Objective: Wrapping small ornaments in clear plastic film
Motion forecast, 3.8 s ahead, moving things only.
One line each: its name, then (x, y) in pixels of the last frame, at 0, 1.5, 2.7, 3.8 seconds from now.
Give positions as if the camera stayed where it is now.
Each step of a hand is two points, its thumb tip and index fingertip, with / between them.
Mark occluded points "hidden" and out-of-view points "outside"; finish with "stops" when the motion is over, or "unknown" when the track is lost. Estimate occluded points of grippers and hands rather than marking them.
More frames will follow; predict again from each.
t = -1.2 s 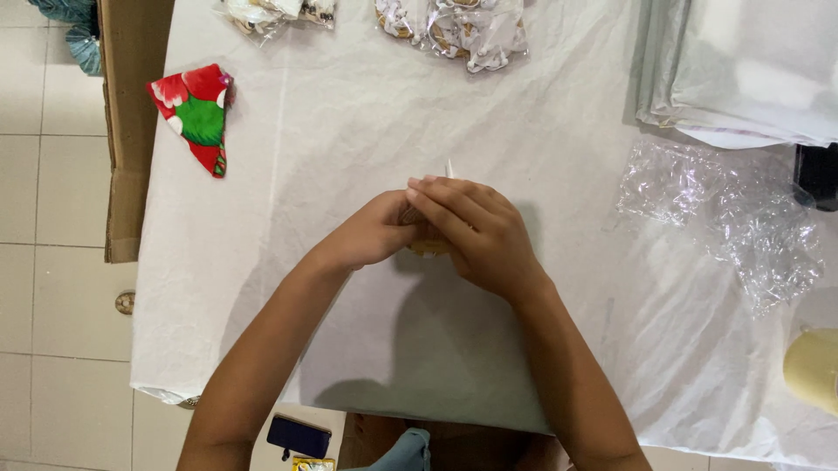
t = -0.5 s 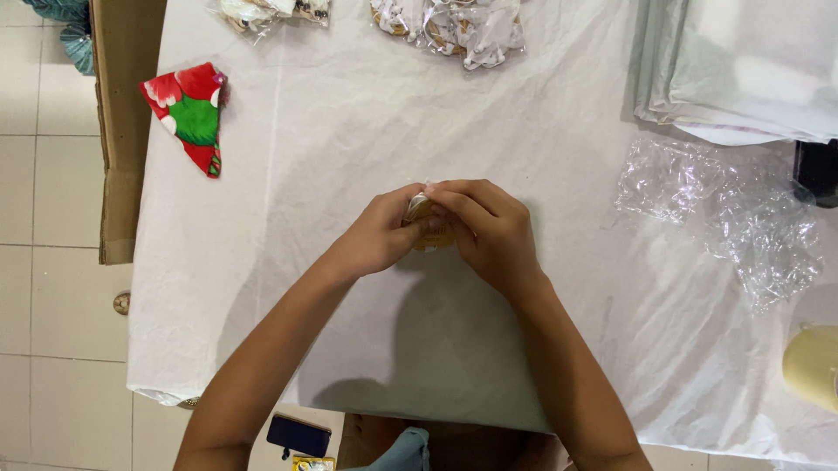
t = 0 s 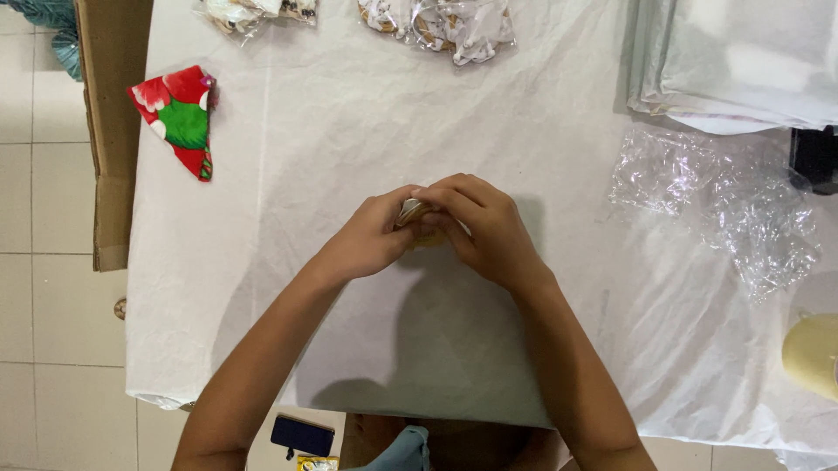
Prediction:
gold and white ornament with yellow barcode tag: (422, 225) (426, 207) (525, 156) (526, 155)
clear plastic film piece: (653, 173) (678, 178) (337, 128) (259, 144)
left hand: (420, 236)/(442, 210) (608, 221)/(624, 216) (321, 133)/(300, 124) (207, 75)/(228, 102)
right hand: (429, 209)/(419, 203) (435, 194)/(440, 182) (542, 142)/(553, 137) (543, 141)/(554, 135)

